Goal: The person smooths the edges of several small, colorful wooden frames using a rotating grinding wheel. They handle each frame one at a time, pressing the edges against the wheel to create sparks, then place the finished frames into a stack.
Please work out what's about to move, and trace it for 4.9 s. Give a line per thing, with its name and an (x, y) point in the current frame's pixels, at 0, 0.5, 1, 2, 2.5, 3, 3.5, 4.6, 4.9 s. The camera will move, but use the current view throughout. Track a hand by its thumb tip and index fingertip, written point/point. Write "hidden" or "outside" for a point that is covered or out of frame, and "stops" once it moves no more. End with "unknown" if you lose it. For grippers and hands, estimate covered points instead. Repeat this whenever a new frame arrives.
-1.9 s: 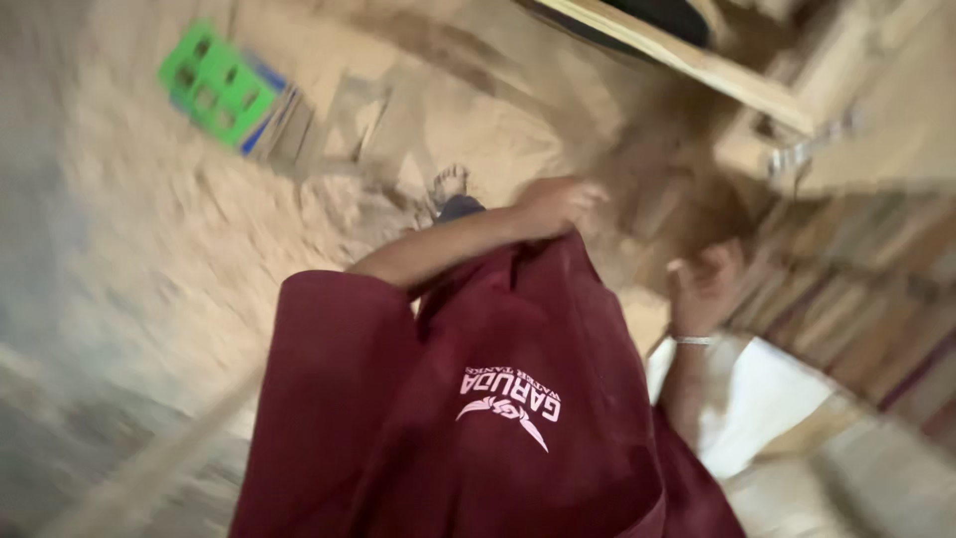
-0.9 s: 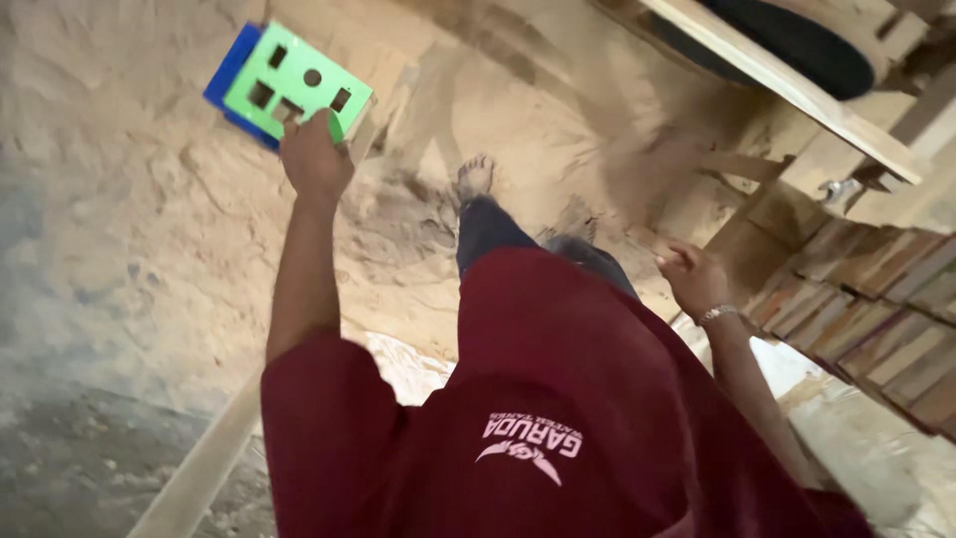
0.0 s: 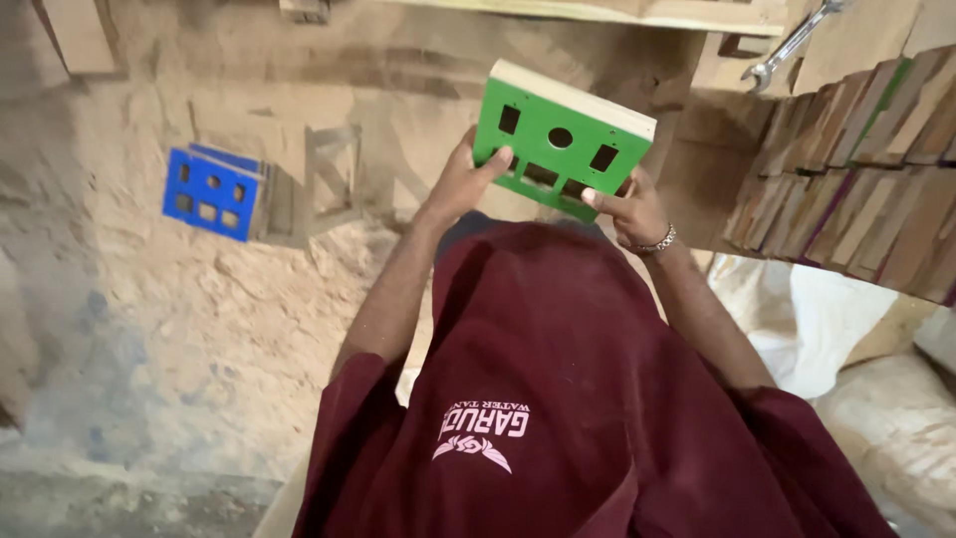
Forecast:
green wooden frame with cutouts: (560, 143) (556, 18) outside (586, 131) (531, 102) (484, 27) outside (487, 67) (468, 55)
left hand: (511, 152)/(497, 124) (490, 50)/(497, 67) (485, 48)/(497, 69) (533, 153)/(526, 115) (479, 120)/(479, 107) (445, 58)/(454, 77) (505, 44)/(515, 72) (455, 88)/(461, 93) (439, 72)/(445, 91)
right hand: (587, 192)/(595, 152) (603, 18)/(581, 39) (599, 6)/(585, 33) (680, 114)/(669, 91) (615, 98)/(603, 89) (549, 19)/(555, 50) (620, 2)/(602, 49) (539, 61)/(531, 76) (518, 49)/(523, 74)

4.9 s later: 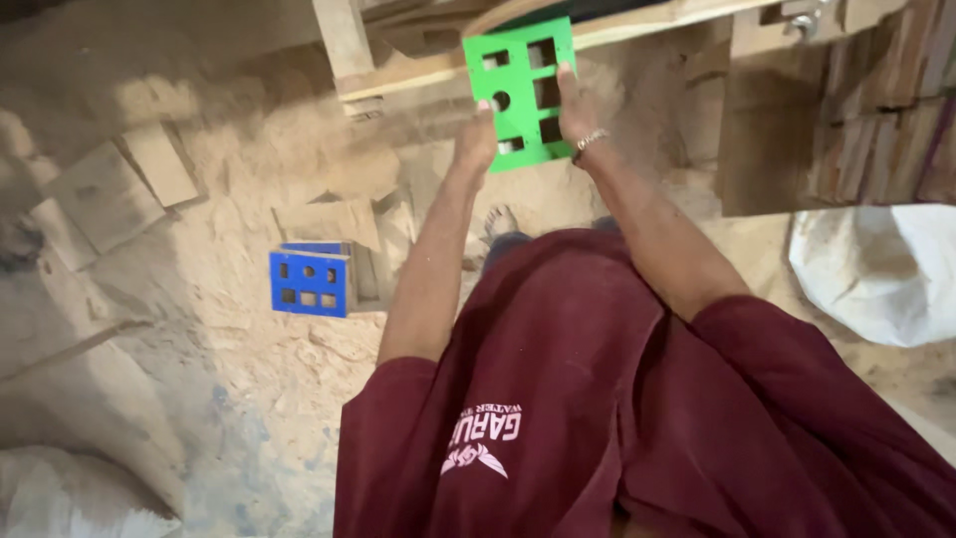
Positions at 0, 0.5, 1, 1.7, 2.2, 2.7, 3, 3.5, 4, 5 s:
green wooden frame with cutouts: (523, 96) (557, 88) (604, 56) (622, 175) (534, 85) (525, 96) (595, 71) (665, 58) (683, 176) (619, 187)
left hand: (488, 107)/(494, 123) (518, 97)/(523, 118) (562, 58)/(558, 82) (583, 184)/(577, 159) (487, 93)/(504, 105) (478, 104)/(489, 117) (540, 92)/(553, 113) (616, 66)/(613, 80) (618, 220)/(595, 175) (564, 226)/(544, 184)
right hand: (567, 70)/(574, 91) (604, 57)/(596, 100) (655, 18)/(640, 65) (644, 147)/(667, 126) (590, 63)/(576, 87) (584, 60)/(577, 89) (657, 42)/(637, 87) (743, 26)/(719, 68) (759, 195)/(754, 142) (695, 170)/(685, 186)

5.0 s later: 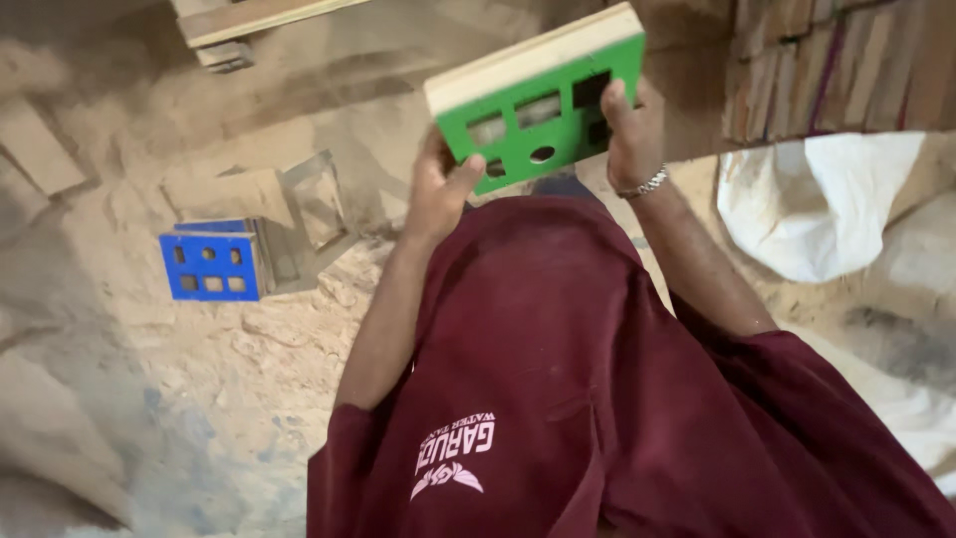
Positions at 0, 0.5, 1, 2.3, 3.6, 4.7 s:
green wooden frame with cutouts: (538, 108) (421, 22) (432, 18) (479, 19) (519, 7) (675, 231)
left hand: (479, 155)/(455, 111) (370, 41)/(382, 53) (381, 39)/(392, 54) (438, 34)/(438, 34) (475, 6)/(467, 28) (614, 207)/(652, 157)
right hand: (616, 82)/(611, 103) outside/(474, 15) outside/(488, 25) outside/(510, 20) outside/(555, 15) (738, 293)/(760, 225)

